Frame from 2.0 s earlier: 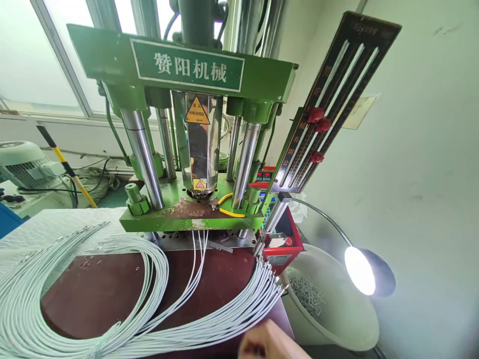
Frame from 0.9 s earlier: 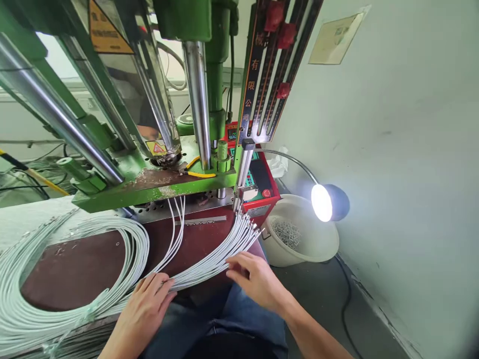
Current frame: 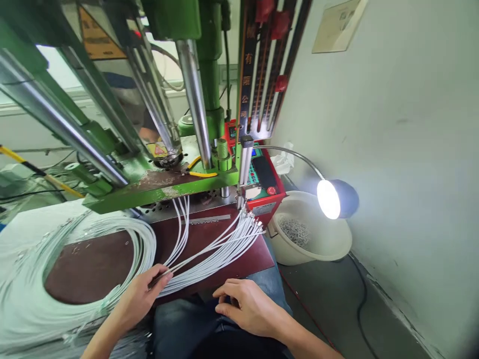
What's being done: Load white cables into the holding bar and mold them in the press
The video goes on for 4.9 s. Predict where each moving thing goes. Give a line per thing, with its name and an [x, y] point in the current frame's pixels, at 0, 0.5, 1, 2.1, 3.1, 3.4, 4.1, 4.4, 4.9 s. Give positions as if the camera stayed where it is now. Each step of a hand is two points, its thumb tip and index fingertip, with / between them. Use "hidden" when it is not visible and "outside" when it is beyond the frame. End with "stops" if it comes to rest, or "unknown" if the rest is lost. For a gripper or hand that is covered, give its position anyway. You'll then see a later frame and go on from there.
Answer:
white cables with bare metal plugs: [191, 258] [189, 252] [199, 271] [235, 278] [242, 286] [240, 286] [236, 289] [235, 282] [236, 284]
left hand: [173, 275]/[170, 281] [168, 282]/[165, 284] [165, 286]/[162, 300] unknown
right hand: [218, 310]/[212, 304] [219, 311]/[213, 307] [219, 309]/[213, 304] [249, 242]/[236, 238] [241, 249]/[227, 246] [245, 246]/[237, 236] [243, 265]/[242, 264] [247, 247]/[246, 260] [245, 250]/[248, 263]

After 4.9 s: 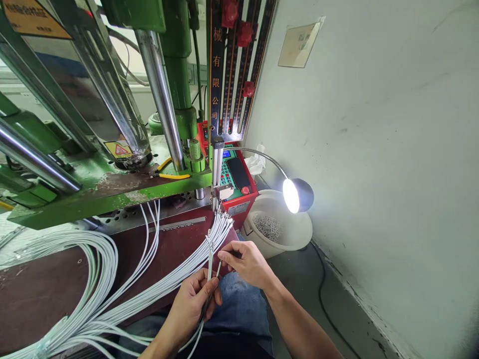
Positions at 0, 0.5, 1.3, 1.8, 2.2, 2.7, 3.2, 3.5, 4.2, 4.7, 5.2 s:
white cables with bare metal plugs: [210, 287] [214, 286] [215, 286] [214, 286] [209, 287] [209, 286] [208, 287] [209, 287] [219, 290] [215, 287] [221, 295]
left hand: [221, 277]/[218, 294] [217, 273]/[221, 294] [224, 286]/[218, 301] [221, 283]/[218, 297] [210, 276]/[211, 291] [212, 280]/[211, 299] [212, 280]/[211, 301] [212, 280]/[212, 299] [220, 296]/[220, 324] [215, 286]/[216, 307] [227, 298]/[229, 314]
right hand: [218, 252]/[222, 264] [220, 252]/[227, 270] [222, 246]/[222, 259] [218, 255]/[223, 258] [215, 253]/[225, 259] [220, 246]/[220, 256] [218, 248]/[220, 257] [212, 258]/[220, 271] [220, 241]/[219, 252] [217, 256]/[217, 232] [210, 259]/[201, 255]

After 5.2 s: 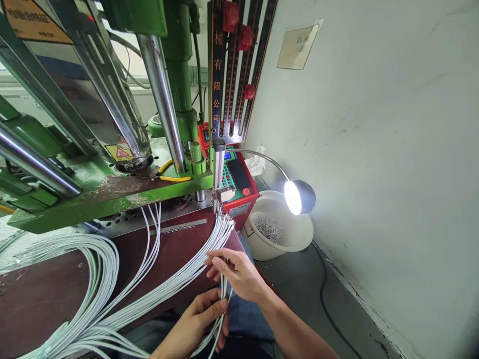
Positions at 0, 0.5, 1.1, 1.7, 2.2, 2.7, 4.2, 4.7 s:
flat metal holding bar: [184, 225] [184, 225] [179, 231] [200, 253] [191, 256] [198, 252] [189, 258] [197, 255]
white cables with bare metal plugs: [224, 299] [210, 310] [187, 317] [201, 314] [198, 317] [202, 313] [200, 317] [206, 312]
left hand: [231, 302]/[232, 319] [217, 284]/[222, 300] [196, 279]/[200, 281] [216, 276]/[214, 293] [212, 272]/[212, 292] [200, 273]/[202, 279] [207, 272]/[205, 295] [204, 276]/[203, 281]
right hand: [212, 262]/[204, 258] [196, 283]/[186, 275] [188, 235]/[190, 230] [204, 258]/[197, 251] [201, 262]/[191, 253] [208, 257]/[198, 249] [201, 262]/[190, 256] [208, 259]/[198, 253]

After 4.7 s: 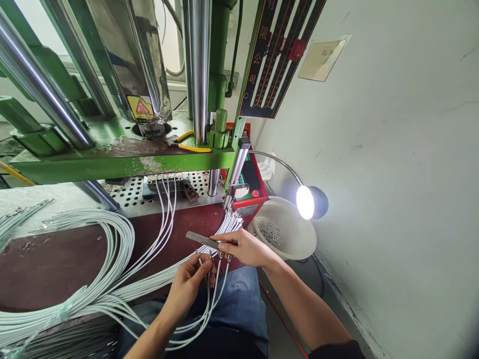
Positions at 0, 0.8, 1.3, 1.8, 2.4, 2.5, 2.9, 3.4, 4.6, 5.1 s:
flat metal holding bar: [209, 242] [205, 246] [214, 236] [210, 240] [210, 240] [209, 240] [208, 242] [207, 242] [190, 213] [190, 213]
white cables with bare metal plugs: [213, 295] [210, 297] [214, 289] [213, 290] [213, 289] [213, 289] [212, 292] [212, 291] [206, 249] [207, 248]
left hand: [215, 261]/[213, 267] [214, 256]/[206, 267] [205, 252]/[209, 253] [206, 253]/[209, 265] [204, 253]/[198, 265] [206, 254]/[198, 266] [208, 255]/[202, 267] [207, 254]/[201, 262] [163, 191]/[166, 195] [167, 187]/[171, 187]
right hand: [218, 248]/[208, 242] [216, 251]/[206, 244] [224, 243]/[213, 237] [220, 245]/[208, 239] [220, 245]/[208, 238] [220, 245]/[208, 238] [218, 248]/[206, 240] [217, 246]/[207, 238] [202, 218]/[199, 218] unknown

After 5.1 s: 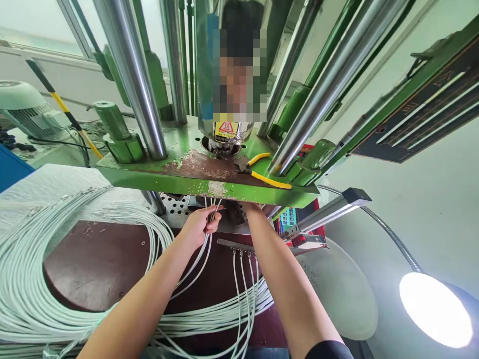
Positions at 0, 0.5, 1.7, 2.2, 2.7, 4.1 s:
flat metal holding bar: [238, 246] [238, 246] hidden hidden hidden [248, 244]
flat metal holding bar: hidden [215, 204] [204, 229] [209, 231] [213, 237] [200, 234]
white cables with molded plugs: [208, 232] [208, 267] hidden hidden hidden hidden
left hand: [218, 207]/[222, 208] [218, 256]/[225, 253] unknown

